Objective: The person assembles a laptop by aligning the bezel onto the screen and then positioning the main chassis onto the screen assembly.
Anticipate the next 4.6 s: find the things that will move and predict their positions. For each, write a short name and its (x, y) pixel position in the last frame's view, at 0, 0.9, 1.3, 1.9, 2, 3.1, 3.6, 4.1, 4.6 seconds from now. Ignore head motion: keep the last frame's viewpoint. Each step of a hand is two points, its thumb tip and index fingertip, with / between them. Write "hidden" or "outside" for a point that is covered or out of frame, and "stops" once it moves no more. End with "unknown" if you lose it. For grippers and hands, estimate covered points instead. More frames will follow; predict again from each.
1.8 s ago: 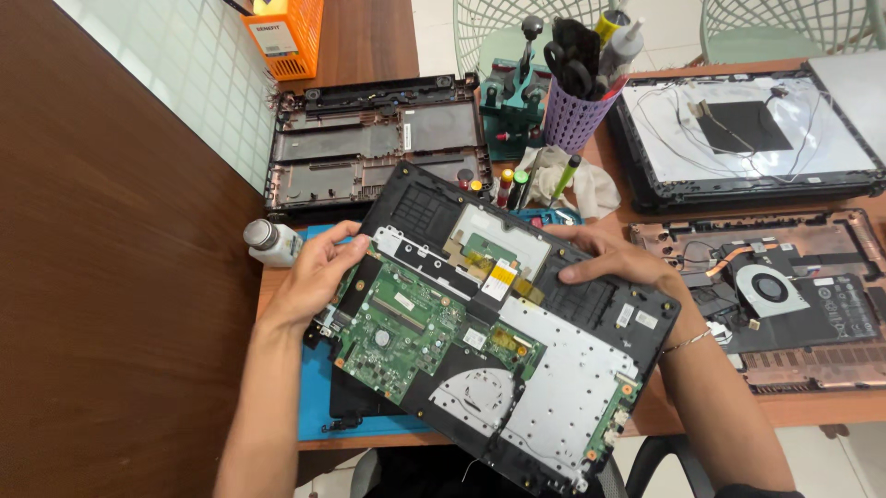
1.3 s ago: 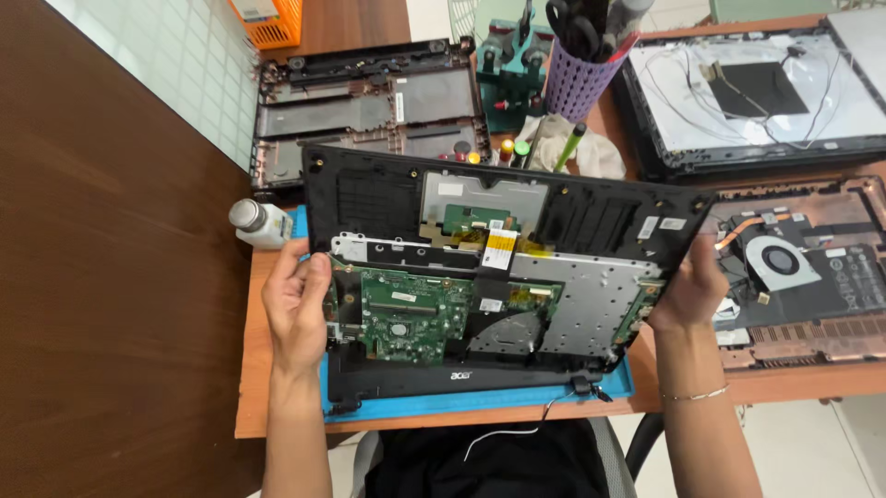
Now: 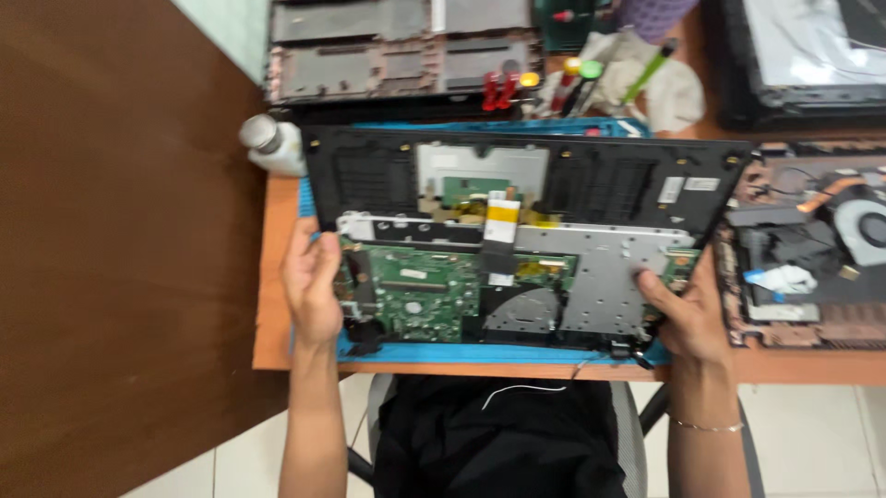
laptop chassis with green motherboard: (501, 256) (498, 257) (499, 260) (500, 264) (501, 265) (502, 279) (493, 287) (521, 280) (524, 283)
left hand: (330, 238)/(338, 222) (360, 240)/(349, 244) (368, 247)/(355, 252) (360, 243)/(354, 250) (361, 243)/(355, 251) (498, 189)/(486, 179) (467, 174)/(470, 200) (416, 221)/(437, 223) (391, 259)/(406, 224)
right hand: (640, 276)/(672, 213) (630, 260)/(650, 257) (625, 275)/(655, 268) (627, 266)/(651, 265) (629, 266)/(653, 265) (654, 255)/(645, 238) (694, 232)/(649, 221) (732, 264)/(654, 223) (633, 225)/(619, 187)

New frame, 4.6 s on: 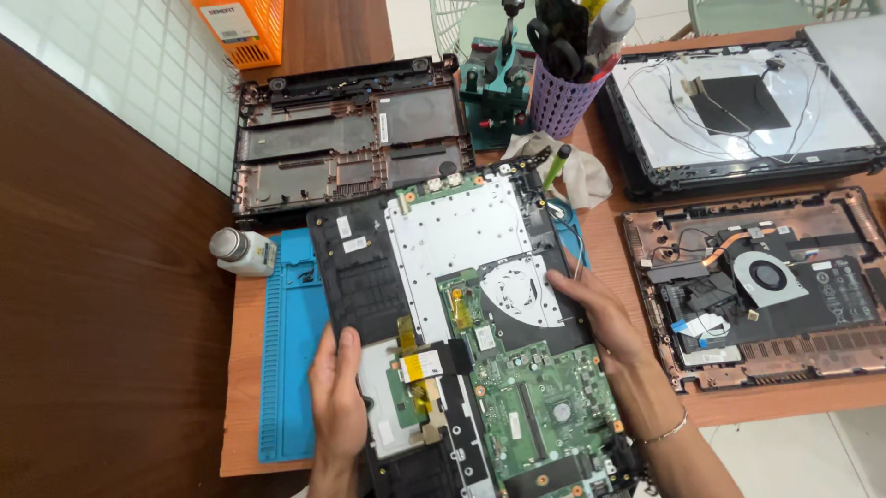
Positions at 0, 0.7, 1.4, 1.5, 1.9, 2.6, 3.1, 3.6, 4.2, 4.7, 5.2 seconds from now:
laptop chassis with green motherboard: (471, 339) (466, 323) (458, 356) (463, 349) (453, 319) (450, 322) stops
left hand: (347, 332)/(359, 299) (374, 395)/(362, 363) (319, 350)/(336, 347) (325, 345)/(345, 344) (323, 323)/(339, 326) (336, 328)/(319, 352) (334, 323)/(316, 348) (323, 264)/(316, 229) (324, 259)/(317, 247) (323, 256)/(315, 248) (322, 279)/(314, 241)
right hand: (554, 276)/(541, 246) (633, 325)/(598, 309) (578, 285)/(566, 285) (572, 276)/(572, 272) (549, 250)/(564, 237) (546, 241)/(550, 220) (541, 231)/(546, 220) (543, 233)/(547, 222) (541, 232)/(546, 221) (545, 236)/(551, 226) (542, 236)/(550, 230)

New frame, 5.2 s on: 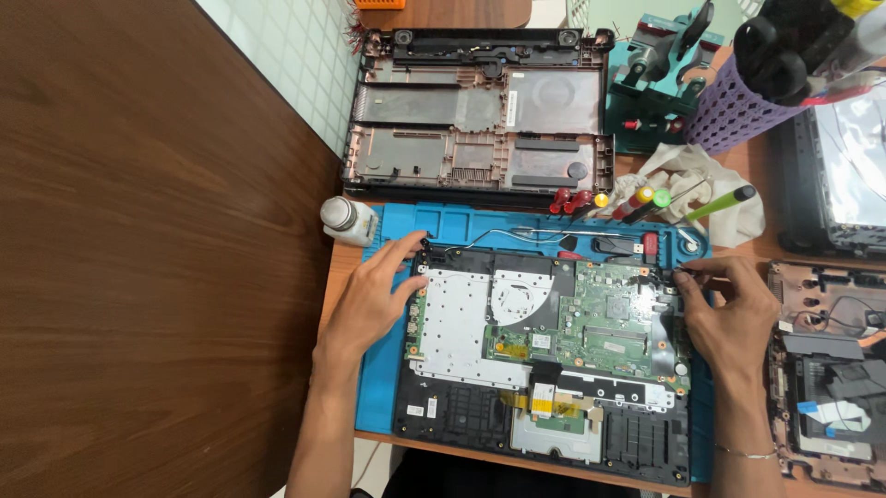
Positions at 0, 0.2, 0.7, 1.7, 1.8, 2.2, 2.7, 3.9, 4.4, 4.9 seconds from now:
left hand: (424, 276)/(422, 232) (425, 274)/(423, 237) (426, 272)/(423, 238) (425, 271)/(421, 242) (426, 271)/(421, 245) (426, 274)/(422, 258) (426, 279)/(423, 259) (412, 298)/(419, 265) (430, 296)/(416, 272) (437, 292)/(420, 273)
right hand: (680, 274)/(693, 270) (681, 275)/(693, 271) (683, 274)/(695, 271) (684, 275)/(697, 266) (684, 273)/(698, 265) (683, 273)/(698, 264) (682, 274)/(696, 266) (698, 273)/(696, 254) stops

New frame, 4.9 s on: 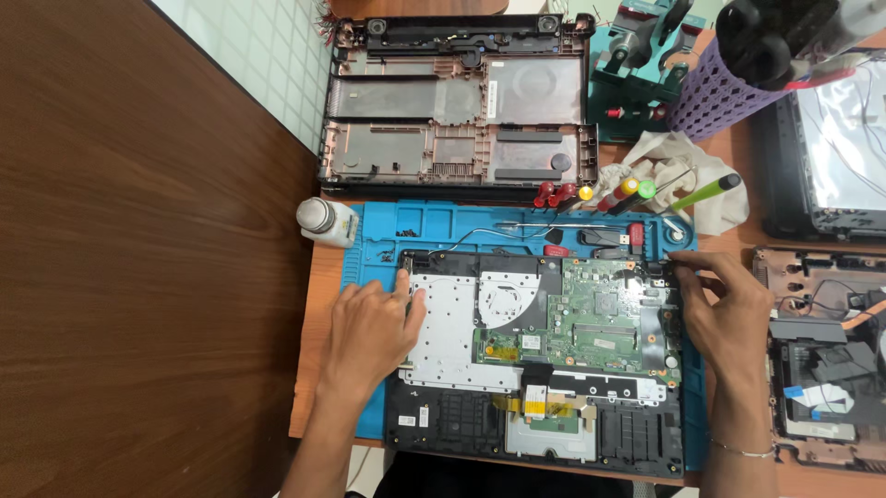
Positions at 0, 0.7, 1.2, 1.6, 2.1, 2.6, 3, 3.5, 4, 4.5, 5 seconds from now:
left hand: (420, 296)/(404, 276) (413, 282)/(409, 272) (617, 293)/(623, 263) (653, 301)/(673, 254) (652, 284)/(671, 257) (654, 281)/(669, 257) (647, 275)/(671, 267) (637, 278)/(663, 275) (656, 293)/(673, 272) (668, 309)/(666, 273) (659, 306)/(666, 275)
right hand: (680, 267)/(678, 248) (686, 273)/(686, 248) (681, 283)/(681, 257) (673, 295)/(680, 259) (676, 293)/(683, 260) (676, 292)/(686, 258) (678, 291)/(686, 267) (679, 288)/(685, 263) (679, 287)/(678, 267) (680, 275)/(679, 279) (668, 280)/(675, 265)

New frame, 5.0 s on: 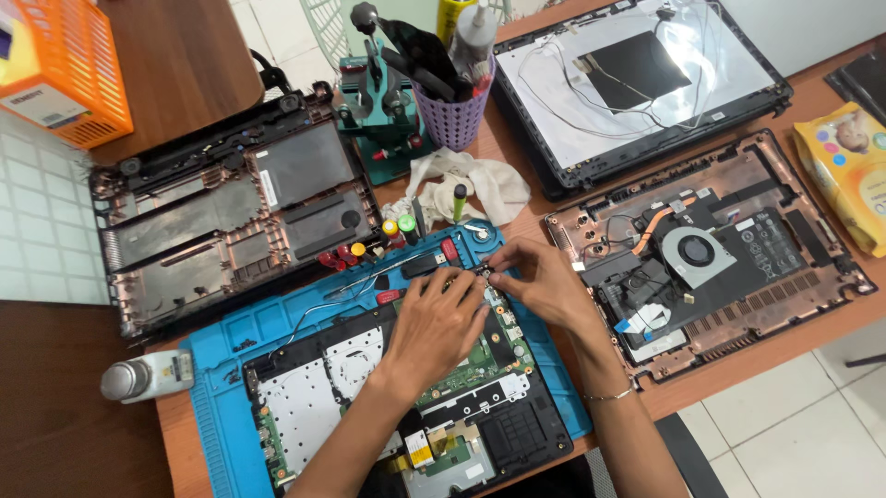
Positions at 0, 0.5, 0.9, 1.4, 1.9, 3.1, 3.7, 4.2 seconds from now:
left hand: (484, 309)/(479, 280) (450, 303)/(457, 276) (450, 297)/(445, 289) (348, 340)/(343, 330) (260, 416)/(250, 409) (266, 399)/(254, 397) (265, 398)/(252, 396) (268, 397)/(243, 392)
right hand: (489, 280)/(491, 264) (493, 277)/(491, 260) (493, 278)/(492, 264) (496, 281)/(493, 261) (495, 287)/(504, 269) (496, 284)/(504, 264) (491, 285)/(500, 264) (479, 292)/(457, 276)

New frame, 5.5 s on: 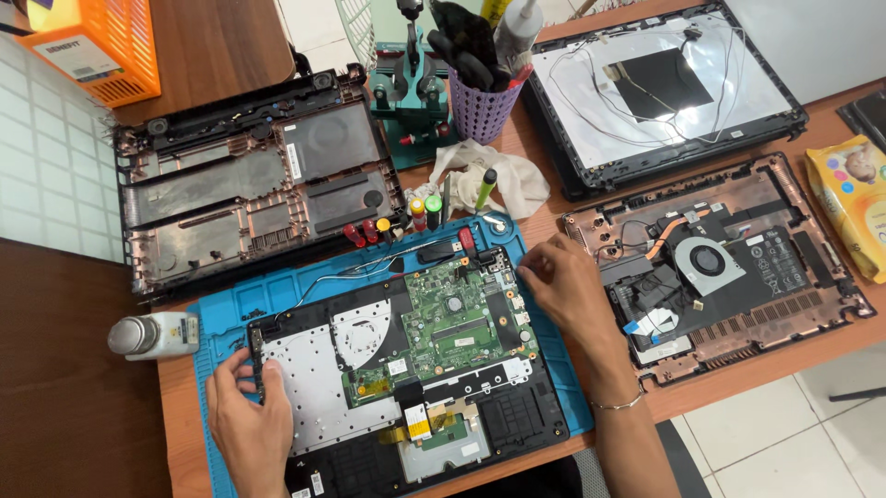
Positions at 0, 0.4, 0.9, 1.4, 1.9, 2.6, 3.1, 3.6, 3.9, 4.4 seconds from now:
left hand: (272, 364)/(247, 356) (272, 366)/(247, 359) (267, 370)/(254, 357) (276, 366)/(247, 348) (408, 360)/(400, 320) (410, 356)/(403, 319) (415, 359)/(402, 321) (417, 356)/(401, 313) (420, 357)/(401, 320) (416, 358)/(398, 322)
right hand: (521, 271)/(525, 265) (517, 268)/(520, 261) (512, 260)/(516, 248) stops

